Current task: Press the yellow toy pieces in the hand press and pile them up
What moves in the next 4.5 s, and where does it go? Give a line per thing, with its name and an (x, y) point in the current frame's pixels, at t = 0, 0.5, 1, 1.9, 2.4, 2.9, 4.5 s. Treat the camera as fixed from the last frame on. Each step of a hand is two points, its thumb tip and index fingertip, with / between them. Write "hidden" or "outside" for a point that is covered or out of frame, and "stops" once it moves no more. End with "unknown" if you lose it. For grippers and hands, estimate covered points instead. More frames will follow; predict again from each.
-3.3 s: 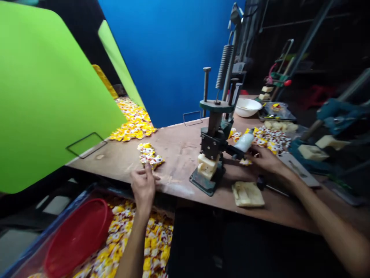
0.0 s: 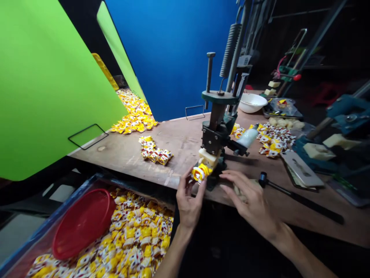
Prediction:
press lever with white handle: (247, 138) (247, 138) (230, 164) (245, 137) (245, 137) (245, 138) (242, 139)
yellow and white lion toy: (201, 172) (205, 166) (203, 169) (156, 152) (161, 146) stops
yellow and white lion toy: hidden hidden hidden hidden (195, 173) (204, 165) (162, 163)
left hand: (204, 181)/(193, 168) (209, 171)/(200, 163) (209, 167)/(202, 160) (164, 153)/(153, 157) (199, 181)/(189, 170) (212, 170)/(197, 157) (169, 168)/(173, 172)
right hand: (226, 191)/(220, 177) (272, 132)/(256, 142) (183, 248)/(196, 228) unknown

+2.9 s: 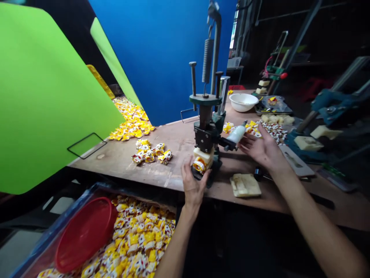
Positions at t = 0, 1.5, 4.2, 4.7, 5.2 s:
yellow and white lion toy: (200, 164) (159, 165) hidden hidden hidden
yellow and white lion toy: hidden (243, 159) (168, 164) (166, 164) (166, 161)
left hand: (208, 168)/(193, 157) (166, 169)/(171, 173) (173, 166)/(161, 164) (172, 165)/(162, 164) (219, 202)/(198, 185)
right hand: (257, 119)/(245, 129) (240, 164)/(243, 154) (250, 143)/(252, 146) unknown

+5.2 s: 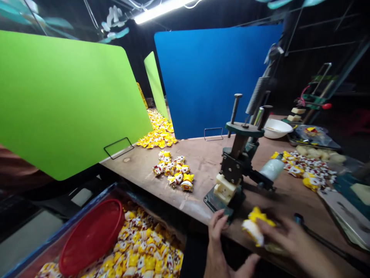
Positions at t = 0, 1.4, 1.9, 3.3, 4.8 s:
press lever with white handle: (271, 170) (283, 169) (272, 167) stops
yellow and white lion toy: (257, 225) (219, 196) (192, 190) (197, 188) (197, 188)
yellow and white lion toy: hidden hidden (285, 166) (291, 192) (262, 256)
left hand: (247, 255)/(223, 221) (227, 194)/(214, 184) (196, 196)/(186, 186) (244, 226)/(232, 206) (267, 262)/(251, 232)
right hand: (261, 220)/(258, 218) (291, 147)/(260, 157) (283, 172)/(284, 166) (286, 199)/(285, 175) (283, 270)/(268, 256)

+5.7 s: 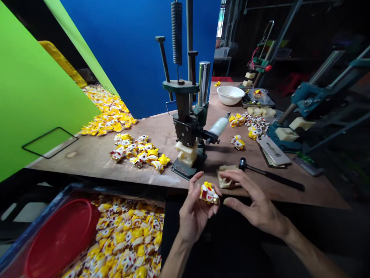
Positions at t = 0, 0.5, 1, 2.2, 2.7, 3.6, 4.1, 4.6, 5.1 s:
yellow and white lion toy: (209, 194) (215, 208) (223, 211) hidden hidden (228, 277) (226, 230) (228, 200) (255, 148)
left hand: (199, 187)/(204, 175) (213, 211)/(208, 171) (222, 204)/(212, 171) unknown
right hand: (226, 200)/(221, 177) (224, 220)/(217, 196) (229, 218)/(227, 200) unknown

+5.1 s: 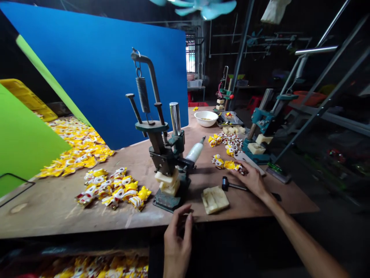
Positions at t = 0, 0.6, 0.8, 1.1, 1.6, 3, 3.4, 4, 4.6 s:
yellow and white lion toy: (233, 166) (221, 157) (221, 157) (224, 161) (287, 191) (274, 182) (275, 188) stops
yellow and white lion toy: (218, 161) (218, 161) (218, 161) (218, 161) (218, 161) (218, 161) (218, 161) (195, 210) (162, 193)
left hand: (190, 216)/(189, 207) (163, 204)/(150, 199) (163, 204)/(152, 199) (163, 204)/(153, 198) (164, 202)/(154, 194) (178, 203)/(152, 187) (178, 204)/(154, 190) (194, 222)/(187, 204) (166, 199)/(155, 197)
right hand: (231, 169)/(233, 162) (217, 160)/(221, 153) (219, 162)/(221, 153) (222, 167)/(224, 156) (283, 190)/(283, 185) (283, 187)/(280, 177) (213, 162)/(217, 155) (202, 220)/(192, 195) (211, 208)/(206, 200)

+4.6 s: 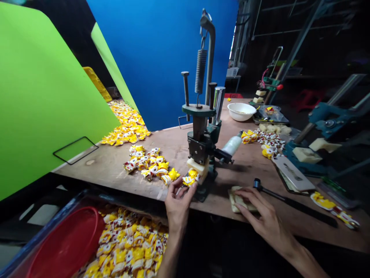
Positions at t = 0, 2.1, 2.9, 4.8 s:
yellow and white lion toy: (191, 178) (189, 177) (228, 199) (163, 197)
left hand: (195, 184)/(184, 179) (196, 183)/(184, 176) (227, 209)/(219, 194) (157, 199)/(167, 194)
right hand: (241, 206)/(235, 196) (253, 128)/(240, 139) (238, 201)/(227, 189) unknown

